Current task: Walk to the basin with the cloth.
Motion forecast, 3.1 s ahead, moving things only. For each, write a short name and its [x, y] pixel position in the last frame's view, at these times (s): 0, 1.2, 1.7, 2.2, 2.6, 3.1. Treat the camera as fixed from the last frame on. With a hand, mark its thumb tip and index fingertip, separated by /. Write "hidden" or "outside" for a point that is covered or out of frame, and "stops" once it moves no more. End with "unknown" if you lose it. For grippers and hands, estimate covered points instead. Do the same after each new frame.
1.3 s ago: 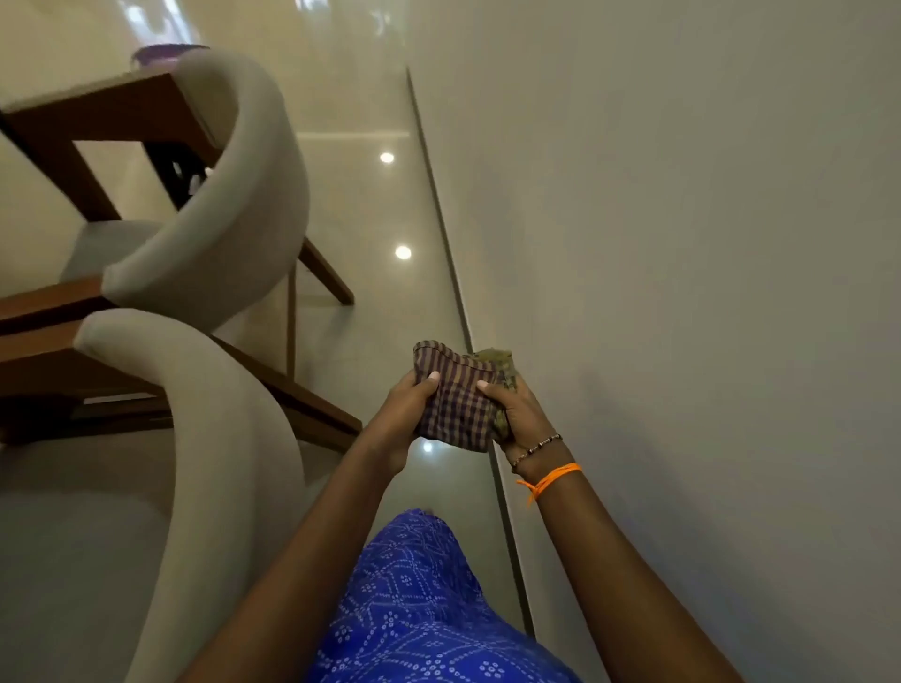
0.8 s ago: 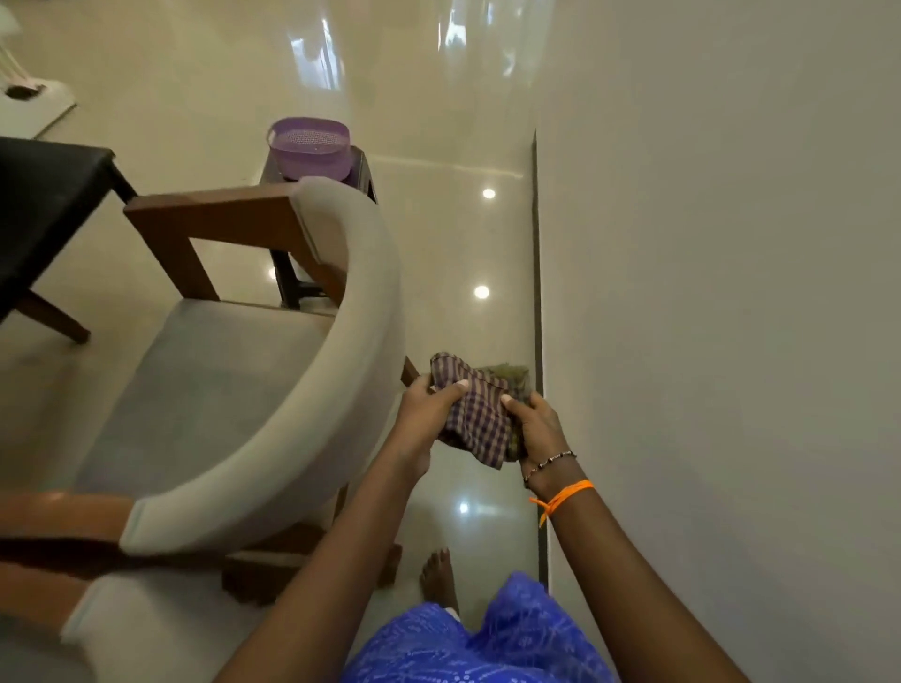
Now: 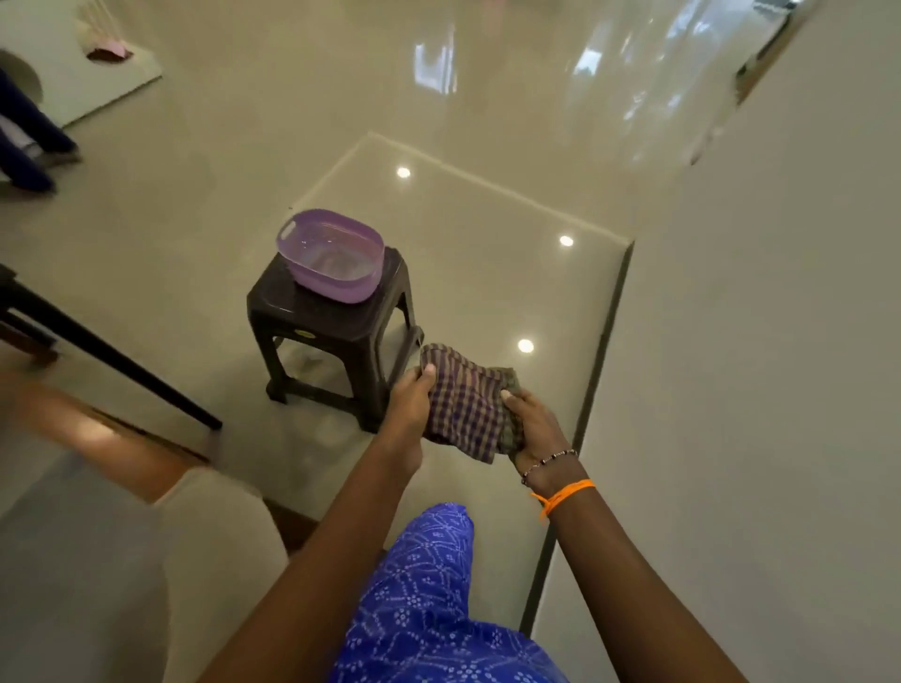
folded checkered cloth: [466, 401] [379, 76] [252, 71] [155, 110] [125, 153] [229, 171]
left hand: [431, 366]/[439, 364] [351, 54]/[365, 76] [221, 61]/[237, 83] [154, 108]/[153, 132] [141, 147]/[135, 173] [239, 152]/[228, 162]
right hand: [498, 397]/[492, 389] [382, 49]/[381, 69] [247, 57]/[250, 58] [142, 101]/[136, 95] [108, 136]/[94, 161] [200, 177]/[223, 195]

